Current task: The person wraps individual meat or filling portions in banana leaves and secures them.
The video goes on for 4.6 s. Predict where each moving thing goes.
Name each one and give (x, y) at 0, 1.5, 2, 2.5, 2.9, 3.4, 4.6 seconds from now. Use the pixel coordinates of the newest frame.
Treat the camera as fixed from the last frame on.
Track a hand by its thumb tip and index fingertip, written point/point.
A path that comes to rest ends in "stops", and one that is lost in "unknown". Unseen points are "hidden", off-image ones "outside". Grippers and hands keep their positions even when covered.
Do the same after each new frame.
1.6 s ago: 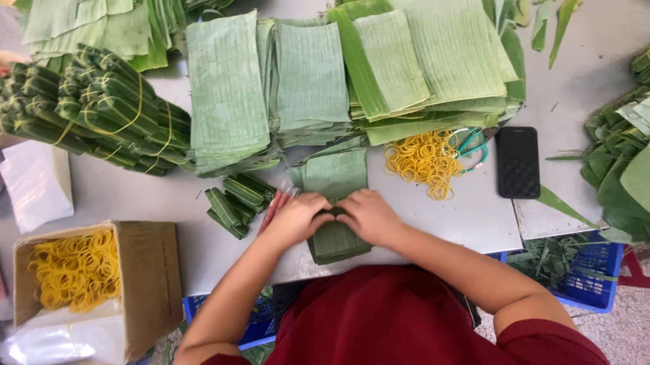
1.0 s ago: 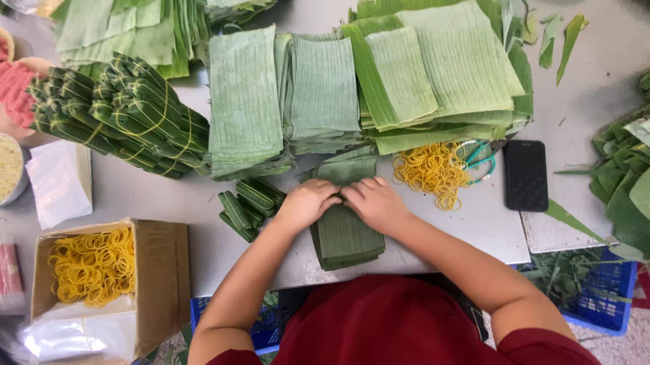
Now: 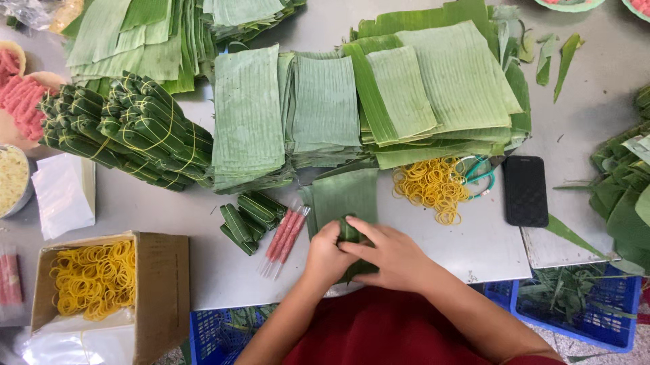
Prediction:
rolled banana leaf parcel: (350, 241) (373, 262) (375, 253) (357, 244) (344, 237) (348, 238) (343, 281)
yellow rubber band: hidden hidden hidden (442, 191) (361, 236) (349, 237) (345, 280)
left hand: (364, 244)/(353, 227) (366, 285)/(374, 235) (386, 277)/(366, 223) (367, 266)/(355, 216) (351, 271)/(352, 216) (344, 254)/(352, 214) (342, 315)/(350, 240)
right hand: (359, 276)/(344, 244) (387, 237)/(377, 237) (401, 210)/(398, 201) (433, 197)/(436, 190) (372, 230)/(371, 231) (353, 267)/(356, 262) (366, 254)/(359, 259)

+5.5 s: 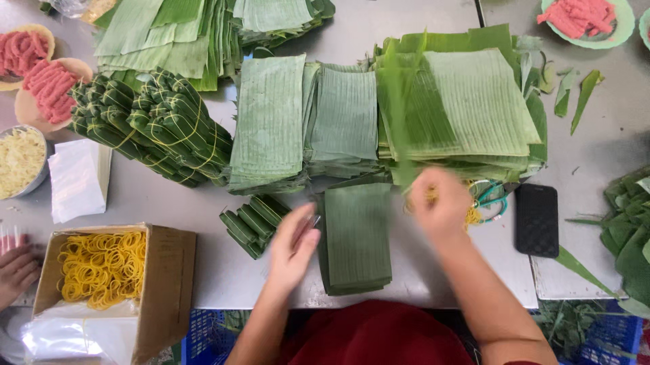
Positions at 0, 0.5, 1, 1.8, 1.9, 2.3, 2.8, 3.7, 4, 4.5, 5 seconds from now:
pale banana leaf piece with green strip: (406, 122) (358, 206) (362, 213) (359, 273) (361, 272) (375, 213) (358, 206) (357, 215) stops
dark banana leaf wrapper: (357, 233) (357, 233) (357, 233) (357, 233) (357, 233) (353, 216) (346, 223) (362, 229) stops
plastic-wrapped pink meat stick: (283, 236) (283, 236) (283, 236) (283, 236) (283, 236) (297, 220) (296, 222) (294, 224) (294, 231) (335, 242) (353, 243)
left hand: (313, 231)/(308, 204) (355, 223)/(362, 218) (362, 232)/(371, 222) (367, 256)/(373, 248) (368, 267)/(370, 260) (297, 233)/(292, 229) (298, 230)/(288, 228) (289, 235)/(278, 237) (293, 243)/(281, 237) (329, 242)/(337, 238) (337, 241)/(328, 246)
right hand: (408, 188)/(412, 190) (381, 224)/(374, 219) (387, 210)/(378, 203) (358, 245)/(371, 236) (359, 241)/(379, 241) (377, 232)/(369, 220) (364, 234)/(353, 216) (351, 258)/(340, 239) (350, 263)/(339, 241) (360, 248)/(354, 243) (370, 241)/(380, 244)

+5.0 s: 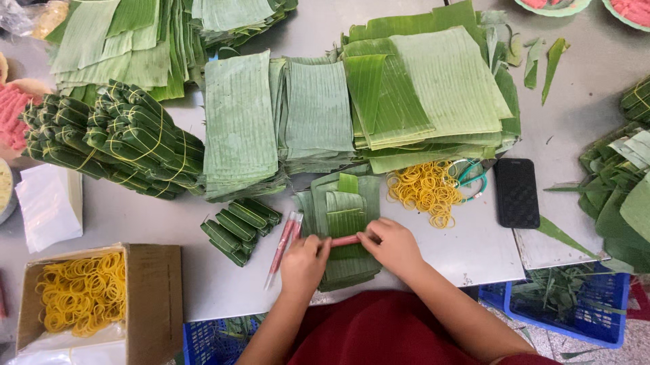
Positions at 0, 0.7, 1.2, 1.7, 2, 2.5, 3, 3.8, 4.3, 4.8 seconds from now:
pale banana leaf piece with green strip: (346, 212) (347, 202) (344, 198) (348, 225) (351, 214) (348, 208) (351, 205) hidden hidden hidden
dark banana leaf wrapper: (345, 228) (345, 228) (345, 228) (346, 222) (348, 213) (342, 212) (347, 205) (344, 220) (346, 230) (338, 235)
left hand: (327, 241)/(318, 247) (349, 234)/(346, 226) (348, 236)/(347, 229) (348, 271)/(348, 256) (346, 234)/(346, 230) (350, 238)/(348, 223) (347, 227)/(346, 214) (353, 219)/(349, 196) (358, 240)/(352, 221) (354, 227)/(345, 204)
right hand: (360, 237)/(370, 239) (357, 238)/(356, 224) (360, 224)/(351, 207) (365, 267)/(356, 235) (361, 235)/(360, 226) (356, 237)/(354, 220) (357, 227)/(360, 212) (361, 211)/(355, 189) (371, 218)/(371, 213) (392, 280)/(387, 264)

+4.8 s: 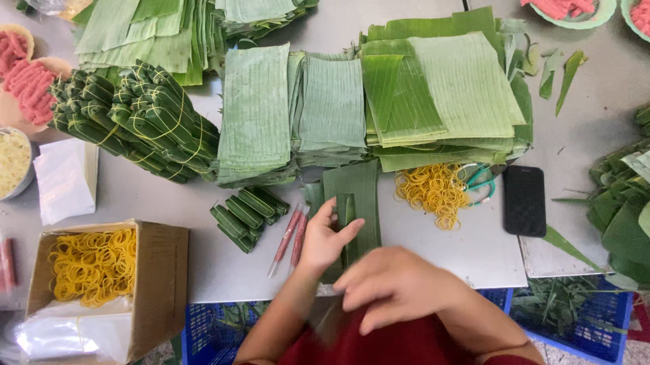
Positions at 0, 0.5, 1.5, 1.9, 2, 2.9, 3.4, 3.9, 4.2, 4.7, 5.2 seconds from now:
dark banana leaf wrapper: (346, 223) (366, 246) (375, 253) (378, 255) (380, 252) (370, 242) (363, 225) (344, 217) (353, 230) (335, 242) (358, 239)
yellow rubber band: hidden hidden hidden hidden hidden (444, 187) (380, 223) (350, 228) (353, 229) (335, 243) (353, 239)
left hand: (360, 222)/(352, 200) (359, 268)/(361, 208) (350, 255)/(391, 274) (372, 281)/(371, 225) (372, 279)/(378, 225) (379, 270)/(365, 212) (359, 252)/(369, 201) (350, 247)/(340, 189) (350, 267)/(361, 202) (361, 255)/(312, 220) (367, 273)/(352, 207)
right hand: (394, 275)/(390, 259) (368, 273)/(366, 224) (360, 268)/(362, 257) (380, 229)/(373, 226) (381, 229)/(375, 234) (444, 182)/(448, 181) (388, 223)/(388, 221) (362, 257)/(364, 257) (359, 268)/(363, 263) (373, 224)/(353, 210) (367, 256)/(352, 230)

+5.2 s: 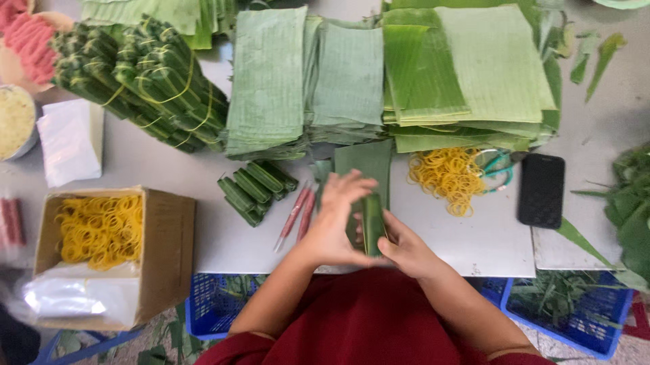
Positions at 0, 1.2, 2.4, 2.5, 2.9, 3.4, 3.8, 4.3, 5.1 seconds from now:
dark banana leaf wrapper: (372, 224) (236, 221) stops
green banana leaf pieces: (422, 71) (419, 69) (348, 185) (323, 173) (383, 198) (368, 237) (373, 242) (261, 231) (360, 188)
left hand: (379, 260)/(369, 191) (323, 199)/(315, 171) (330, 166)/(339, 161) (307, 160)/(318, 154) (383, 226)/(388, 219) (346, 196)/(372, 199) (377, 214)/(388, 212) (259, 240)/(253, 214) (323, 221)/(314, 193)
right hand: (380, 242)/(365, 215) (415, 106)/(415, 103) (488, 200)/(458, 212) (551, 206)/(528, 232) (387, 196)/(403, 160) (377, 274)/(364, 236) (409, 203)/(405, 201) (338, 276)/(335, 236) (346, 231)/(341, 200)

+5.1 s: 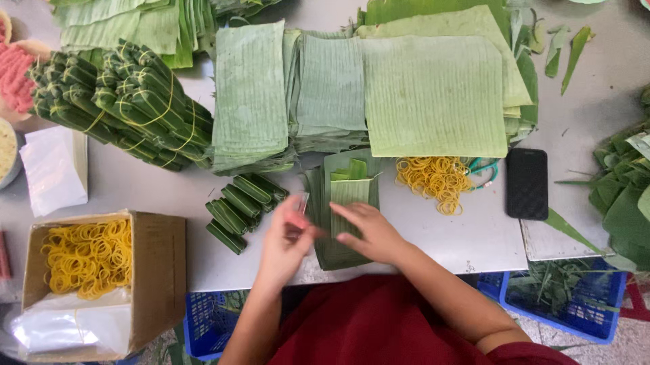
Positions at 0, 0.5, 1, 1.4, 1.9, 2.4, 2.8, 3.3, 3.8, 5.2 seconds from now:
plastic-wrapped pink meat stick: (303, 223) (349, 214) (349, 226) (350, 218) (351, 220) hidden hidden hidden hidden hidden
green banana leaf pieces: (350, 195) (357, 205) (357, 205) (357, 205) (357, 200) (360, 197) (360, 196) (354, 204) (356, 207) hidden
dark banana leaf wrapper: (348, 218) (348, 218) (348, 218) (348, 218) (348, 218) (348, 218) (348, 218) (361, 217) (358, 218) (357, 175)
left hand: (316, 230)/(305, 203) (324, 210)/(331, 208) (325, 208)/(335, 212) (321, 213)/(332, 212) (340, 218)/(333, 217) (351, 210)/(349, 203) (356, 211)/(352, 203) (347, 257)/(348, 241) (350, 259)/(352, 236) (351, 186)/(345, 176)
right hand: (338, 238)/(333, 207) (371, 220)/(373, 235) (370, 233)/(374, 242) (375, 221)/(374, 234) (364, 222)/(369, 219) (364, 219)/(363, 209) (366, 213)/(366, 200) (365, 224)/(359, 208) (368, 246)/(358, 215) (358, 191)/(357, 178)

